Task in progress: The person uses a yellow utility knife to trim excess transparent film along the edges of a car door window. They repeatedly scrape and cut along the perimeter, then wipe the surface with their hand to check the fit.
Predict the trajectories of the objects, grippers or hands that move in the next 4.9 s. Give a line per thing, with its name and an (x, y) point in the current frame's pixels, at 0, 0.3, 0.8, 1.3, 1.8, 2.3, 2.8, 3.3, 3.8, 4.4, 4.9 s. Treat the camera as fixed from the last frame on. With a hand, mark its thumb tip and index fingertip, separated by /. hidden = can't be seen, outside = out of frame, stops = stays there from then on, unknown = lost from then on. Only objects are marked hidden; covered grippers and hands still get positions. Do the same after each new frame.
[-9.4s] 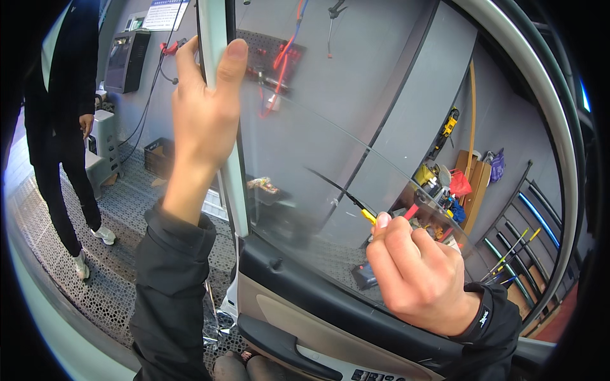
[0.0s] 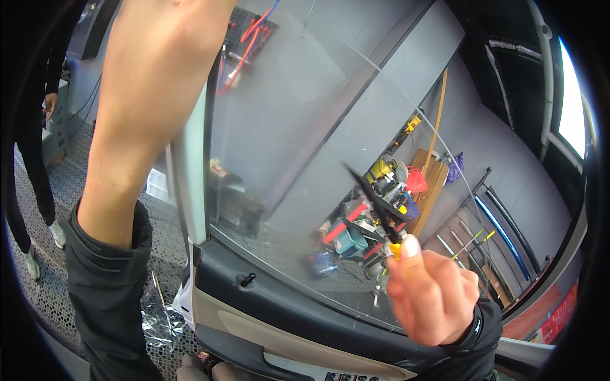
yellow and black utility knife: (395, 247) (360, 251) (358, 262) (369, 312) (311, 371) outside outside outside outside outside outside
right hand: (398, 262)/(404, 244) (378, 261)/(376, 259) (372, 278)/(372, 255) (366, 319)/(374, 295) (309, 377)/(317, 362) outside outside outside outside outside outside

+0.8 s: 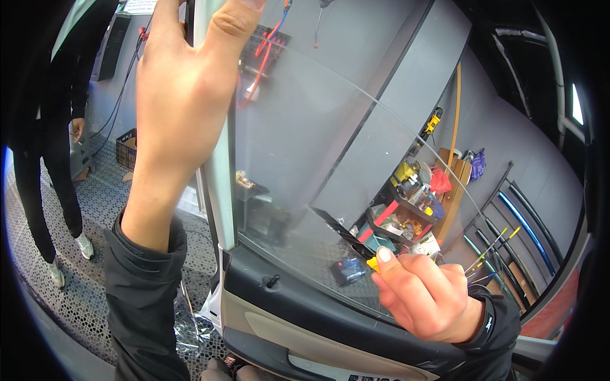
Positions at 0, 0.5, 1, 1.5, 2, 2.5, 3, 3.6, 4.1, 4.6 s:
yellow and black utility knife: (373, 262) (383, 308) (330, 368) outside outside outside outside outside outside outside
left hand: outside/(230, 8) (218, 20)/(191, 16) (315, 369)/(304, 350) outside (169, 336)/(180, 345) (224, 343)/(217, 329) (376, 339)/(355, 314) (433, 326)/(390, 312) (459, 312)/(453, 286) (441, 320)/(454, 288)
right hand: (387, 277)/(384, 254) (381, 316)/(386, 292) (328, 374)/(336, 359) outside outside outside outside outside outside outside

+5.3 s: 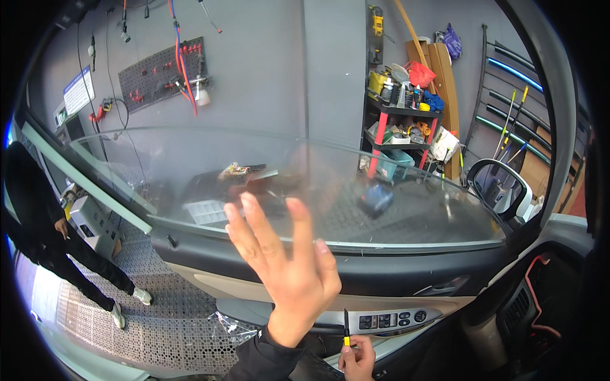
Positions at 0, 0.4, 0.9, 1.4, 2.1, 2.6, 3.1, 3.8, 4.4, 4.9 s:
yellow and black utility knife: (347, 340) (339, 341) (332, 343) (325, 345) (317, 347) (308, 351) (284, 344) (254, 362) (259, 359) (258, 355)
left hand: (315, 241)/(295, 194) (234, 203)/(168, 157) (173, 201)/(126, 178) (189, 212)/(146, 177) (214, 206)/(179, 161) (228, 226)/(179, 183) (185, 301)/(195, 298) (196, 325)/(200, 333) (140, 322)/(156, 289) (145, 316)/(157, 297)
right hand: (344, 346)/(347, 339) (338, 346)/(341, 339) (331, 350)/(332, 341) (323, 351)/(324, 344) (314, 352)/(316, 346) (308, 354)/(311, 347) (289, 354)/(285, 338) (257, 371)/(256, 359) (260, 366)/(258, 359) (257, 363)/(256, 356)

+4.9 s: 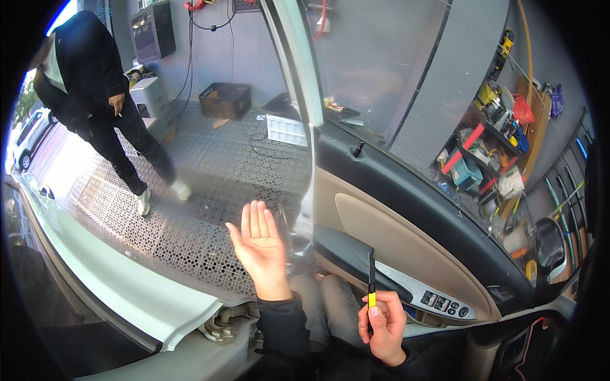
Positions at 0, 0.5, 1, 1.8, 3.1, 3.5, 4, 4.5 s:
yellow and black utility knife: (372, 299) (292, 184) (273, 224) (391, 282) (385, 314) (380, 316) (381, 314) (378, 320)
left hand: (227, 221)/(248, 202) (222, 232)/(235, 191) (221, 233)/(234, 195) (385, 282)/(390, 277) (378, 307)/(378, 312) (376, 305)/(371, 312) (375, 303)/(374, 312) (371, 288)/(371, 304)
right hand: (370, 308)/(366, 300) (292, 198)/(286, 200) (274, 235)/(272, 204) (388, 288)/(373, 295) (382, 315)/(376, 322) (385, 315)/(371, 322) (388, 310)/(369, 315) (384, 312)/(371, 329)

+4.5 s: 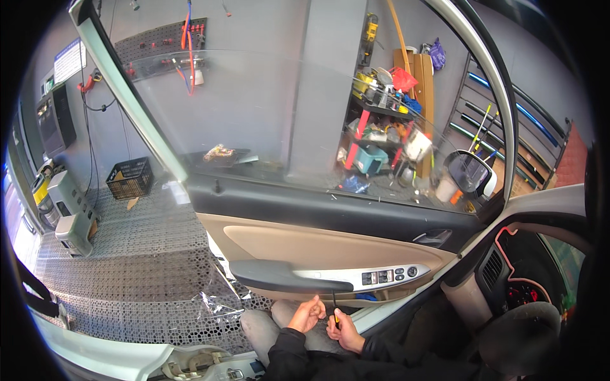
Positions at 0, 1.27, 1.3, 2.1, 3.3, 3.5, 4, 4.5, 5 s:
yellow and black utility knife: (336, 318) (349, 287) (358, 283) (402, 120) (321, 101) (324, 104) (321, 105) (320, 99) (319, 98)
left hand: (315, 295)/(323, 309) (313, 295)/(322, 302) (313, 296)/(322, 302) (314, 300)/(323, 304) (307, 308)/(314, 306) stops
right hand: (337, 309)/(335, 329) (351, 300)/(341, 297) (359, 297)/(348, 295) (385, 127)/(389, 109) (332, 120)/(306, 113) (337, 119)/(316, 115) (331, 119)/(309, 111) (331, 120)/(301, 108) (329, 123)/(300, 110)

